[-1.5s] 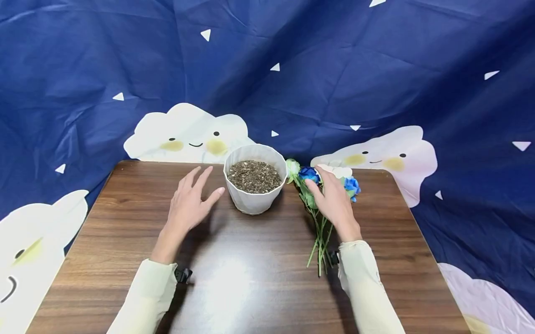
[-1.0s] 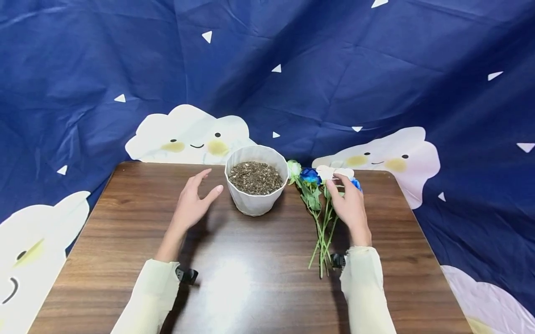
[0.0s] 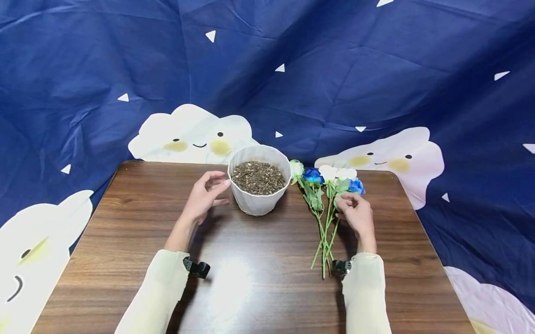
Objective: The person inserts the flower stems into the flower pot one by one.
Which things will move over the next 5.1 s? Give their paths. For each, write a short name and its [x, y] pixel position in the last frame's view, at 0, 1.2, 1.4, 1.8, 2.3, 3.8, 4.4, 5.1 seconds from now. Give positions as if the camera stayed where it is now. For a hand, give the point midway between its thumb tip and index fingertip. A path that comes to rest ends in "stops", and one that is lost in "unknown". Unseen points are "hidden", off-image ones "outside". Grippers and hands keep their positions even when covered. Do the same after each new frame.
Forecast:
pale pink rose: [330, 192] [329, 192] [329, 190] [333, 186] [337, 178] [354, 154] [348, 137] [345, 135]
right hand: [345, 198] [332, 210] [334, 209] [336, 204] [340, 197] [347, 169] [341, 152] [331, 146]

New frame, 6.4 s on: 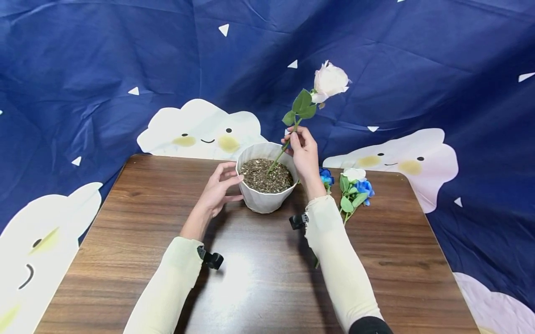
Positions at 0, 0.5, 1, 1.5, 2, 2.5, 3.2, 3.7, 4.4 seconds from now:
pale pink rose: [304, 111] [285, 108] [274, 108] [280, 112] [273, 112] [268, 108] [274, 108] stops
right hand: [297, 131] [283, 132] [275, 133] [278, 136] [274, 138] [269, 136] [316, 142] [348, 157] [366, 188]

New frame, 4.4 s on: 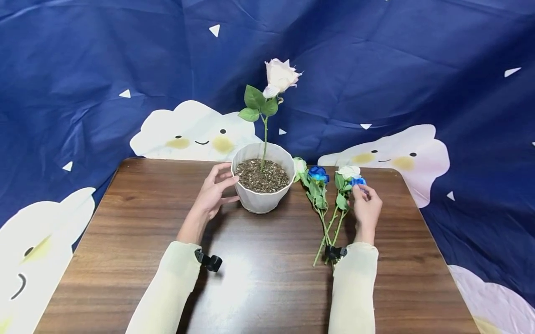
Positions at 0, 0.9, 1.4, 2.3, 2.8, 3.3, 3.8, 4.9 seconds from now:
bright blue rose: [355, 186] [350, 198] [350, 194] [370, 170] [368, 154] [366, 138] [360, 126] [309, 124]
right hand: [361, 185] [345, 214] [347, 210] [359, 179] [353, 164] [350, 148] [338, 141] [297, 144]

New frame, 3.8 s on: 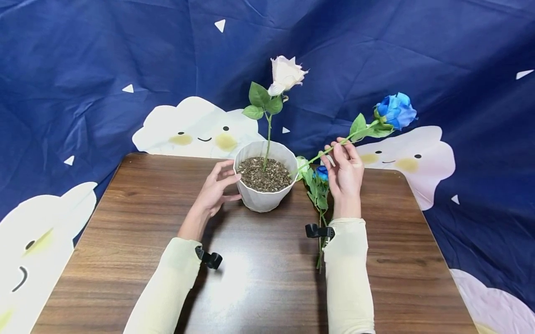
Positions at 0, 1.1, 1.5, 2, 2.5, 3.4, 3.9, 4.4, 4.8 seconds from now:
bright blue rose: [368, 127] [315, 123] [305, 123] [294, 126] [291, 132] [287, 132] stops
right hand: [343, 141] [302, 143] [294, 145] [288, 153] [289, 152] [285, 154] [309, 152] [337, 164] [355, 179]

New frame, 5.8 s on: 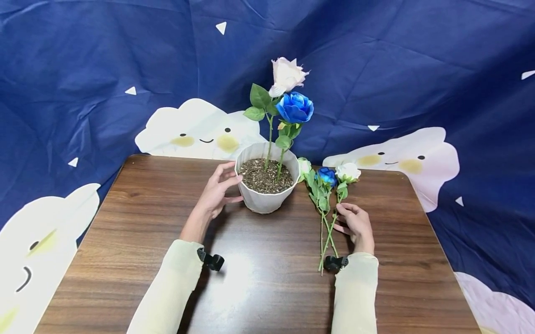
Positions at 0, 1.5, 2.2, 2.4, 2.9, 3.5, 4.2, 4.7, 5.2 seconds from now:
white rose: [343, 190] [388, 167] [390, 161] [386, 158] [383, 153] [350, 142] [312, 125] [283, 121] [263, 107]
right hand: [344, 204] [372, 180] [370, 169] [366, 166] [354, 159] [322, 152] [297, 143] [276, 143] [263, 134]

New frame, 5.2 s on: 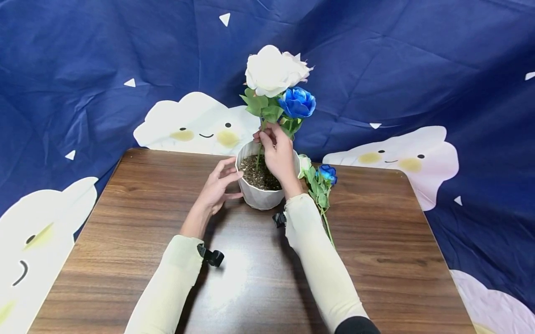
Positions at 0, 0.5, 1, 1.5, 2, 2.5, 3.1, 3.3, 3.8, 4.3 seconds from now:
right hand: [266, 130] [265, 132] [269, 131] [273, 140] [296, 152] [332, 163] [337, 195] [336, 204] [327, 216] [324, 221]

